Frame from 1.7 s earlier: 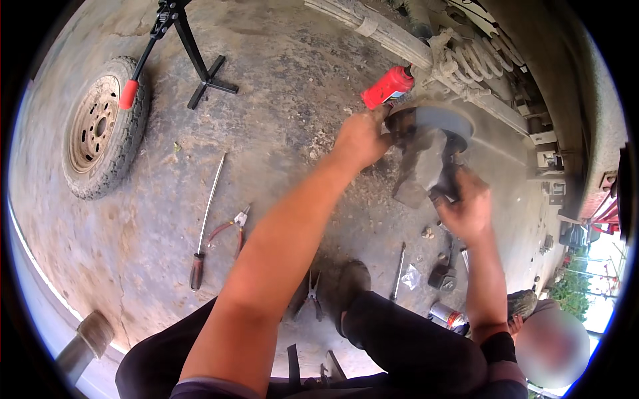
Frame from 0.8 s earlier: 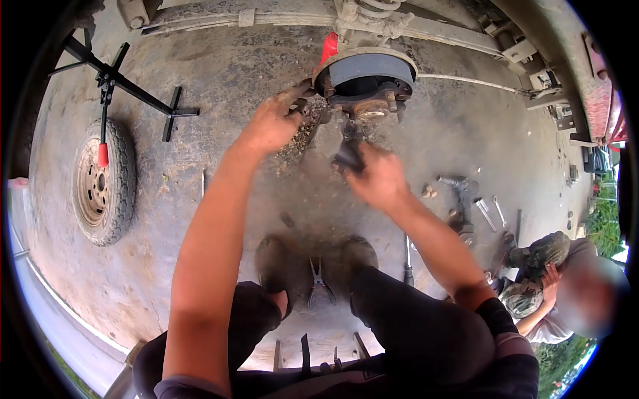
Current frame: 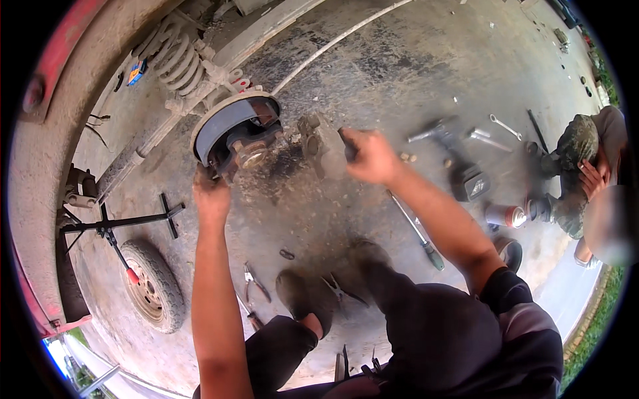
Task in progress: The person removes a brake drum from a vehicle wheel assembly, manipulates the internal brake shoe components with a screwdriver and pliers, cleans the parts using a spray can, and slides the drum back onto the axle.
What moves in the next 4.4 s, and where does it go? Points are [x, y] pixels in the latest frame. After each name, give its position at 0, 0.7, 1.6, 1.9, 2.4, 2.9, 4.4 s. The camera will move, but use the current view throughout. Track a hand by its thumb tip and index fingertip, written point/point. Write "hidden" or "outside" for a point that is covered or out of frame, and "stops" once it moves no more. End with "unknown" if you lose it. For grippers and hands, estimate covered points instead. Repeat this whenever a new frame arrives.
short-handled sledgehammer: [327, 147] [309, 136] [401, 235] [410, 259] [421, 293] [429, 320] [429, 320]
small dark metal link plate: [287, 254] [287, 254] [287, 254] [287, 254] [287, 254] [289, 245] [239, 184]
left hand: [232, 166]/[221, 152] [223, 172]/[216, 157] [206, 218]/[206, 208] [169, 283]/[169, 276] [239, 277]/[235, 274] [298, 241]/[287, 241] [258, 195]/[249, 181]
right hand: [346, 160]/[349, 145] [319, 148]/[316, 134] [403, 246]/[408, 230] [509, 271]/[511, 260] outside outside [266, 134]/[299, 131]

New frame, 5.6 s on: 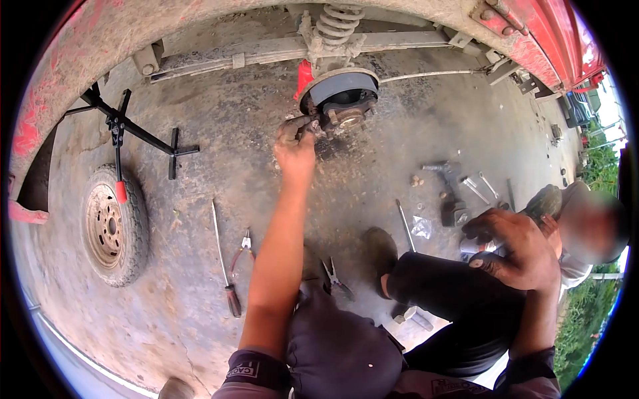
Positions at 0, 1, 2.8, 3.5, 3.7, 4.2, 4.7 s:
green-handled screwdriver: [406, 228] [406, 228] [406, 228] [406, 228] [406, 228] [416, 242] [424, 205]
left hand: [309, 126]/[303, 121] [311, 129]/[309, 118] [297, 116]/[289, 109] [252, 94]/[248, 85] [255, 95]/[251, 85] [283, 108]/[278, 93] [401, 211]/[396, 197]
right hand: [474, 270]/[476, 230] [502, 264]/[505, 223] [516, 226]/[523, 200] [434, 300]/[435, 298] [414, 315]/[415, 307] [406, 271]/[413, 263] [438, 247]/[429, 228]

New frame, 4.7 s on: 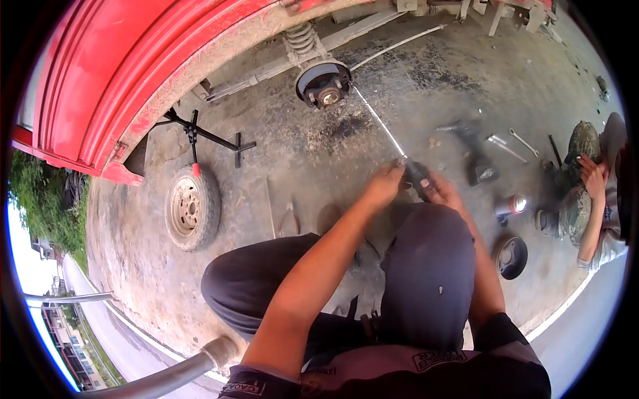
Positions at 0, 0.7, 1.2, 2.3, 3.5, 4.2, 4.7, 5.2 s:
short-handled sledgehammer: hidden hidden hidden [376, 230] [397, 229] stops
green-handled screwdriver: [395, 146] [331, 179] [301, 170] [302, 131] [305, 105] stops
left hand: [387, 158]/[385, 148] [332, 186]/[333, 177] [301, 164]/[306, 168] [308, 124]/[309, 124] [313, 106]/[309, 108] stops
right hand: [423, 185]/[418, 171] [461, 287]/[467, 273] [492, 227]/[501, 203] [373, 262]/[375, 256] [390, 257]/[393, 253] stops

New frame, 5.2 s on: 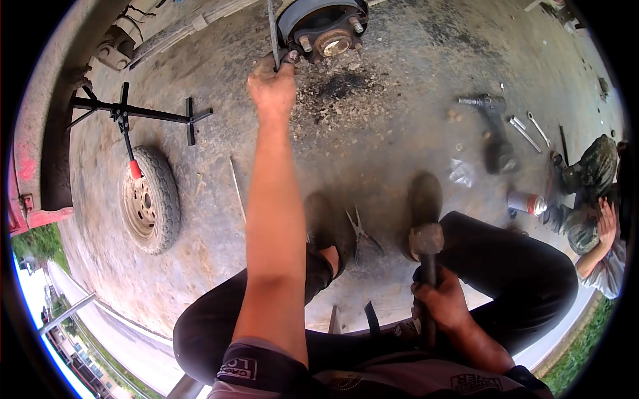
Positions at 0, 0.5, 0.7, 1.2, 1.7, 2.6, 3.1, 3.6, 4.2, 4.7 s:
short-handled sledgehammer: [427, 254] [402, 240] [361, 172] [402, 210] [427, 288] [404, 297] [387, 273] [387, 286] [404, 250] [402, 266]
green-handled screwdriver: [276, 55] [280, 52] [278, 54] [285, 101] [326, 133] [329, 139] [337, 137] [335, 139] [370, 206] [371, 230]
left hand: [291, 57]/[283, 58] [299, 55]/[293, 55] [306, 58]/[297, 57] [302, 107]/[307, 108] [327, 126]/[340, 126] [325, 124]/[335, 122] [331, 122]/[341, 122] [333, 125]/[340, 125] [384, 208]/[384, 209] [373, 222]/[372, 221]
right hand: [415, 288]/[416, 281] [396, 257]/[398, 243] [379, 198]/[383, 176] [400, 239]/[401, 220] [421, 309]/[416, 294] [415, 309]/[420, 291] [414, 264]/[410, 255] [414, 283]/[412, 276] [411, 258]/[417, 253] [414, 250]/[415, 239]

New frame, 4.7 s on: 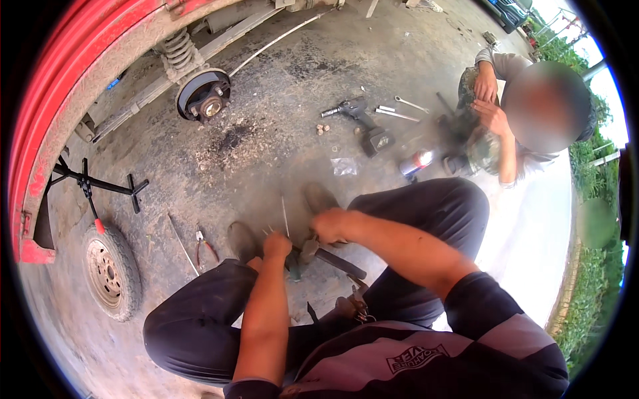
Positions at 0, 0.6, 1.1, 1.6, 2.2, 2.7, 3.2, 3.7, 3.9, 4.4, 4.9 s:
red-handled snap ring pliers: [203, 244] [203, 244] [203, 244] [203, 244] [203, 244] [203, 244] [205, 237] [166, 212] [144, 199] [218, 204] [261, 210]
small snap ring: hidden hidden [336, 160] [336, 159] [166, 109] [117, 199] hidden hidden hidden hidden [198, 204]
left hand: [289, 233]/[288, 233] [220, 228]/[218, 225] [234, 232]/[231, 221] [246, 242]/[234, 227] [171, 127]/[163, 112] [116, 215]/[116, 210] [215, 242]/[214, 239] [172, 209]/[175, 207] [144, 191]/[150, 183] [171, 195]/[180, 191] [183, 210]/[193, 208]
right hand: [324, 237]/[324, 230] [344, 185]/[345, 174] [340, 175]/[343, 169] [336, 165]/[339, 164] [181, 211]/[172, 193] [161, 238]/[159, 228] [194, 273]/[171, 242] [200, 246]/[185, 198] [182, 253]/[175, 187] [230, 244]/[235, 187] [290, 232]/[272, 173]

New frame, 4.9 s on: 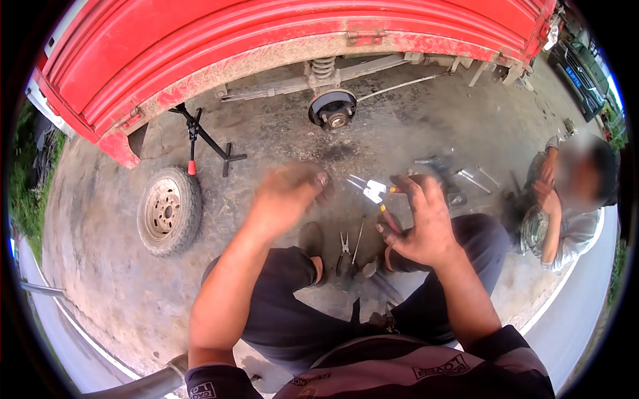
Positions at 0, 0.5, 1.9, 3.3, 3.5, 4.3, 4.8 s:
red-handled snap ring pliers: [382, 199] [371, 204] [372, 209] [330, 149] stops
small snap ring: [329, 181] [330, 187] [332, 191] [326, 129] [325, 125] [325, 126] hidden
left hand: [320, 179]/[325, 182] [321, 182]/[323, 188] [320, 188]/[320, 188] [314, 132]/[314, 132] [316, 123]/[316, 123] [316, 124]/[315, 124] [314, 130]/[316, 126]
right hand: [388, 226]/[398, 178] [382, 228]/[387, 182] [379, 230]/[382, 186] [308, 166]/[324, 152] [310, 162]/[324, 148] [312, 162]/[325, 147] [317, 159]/[337, 146]

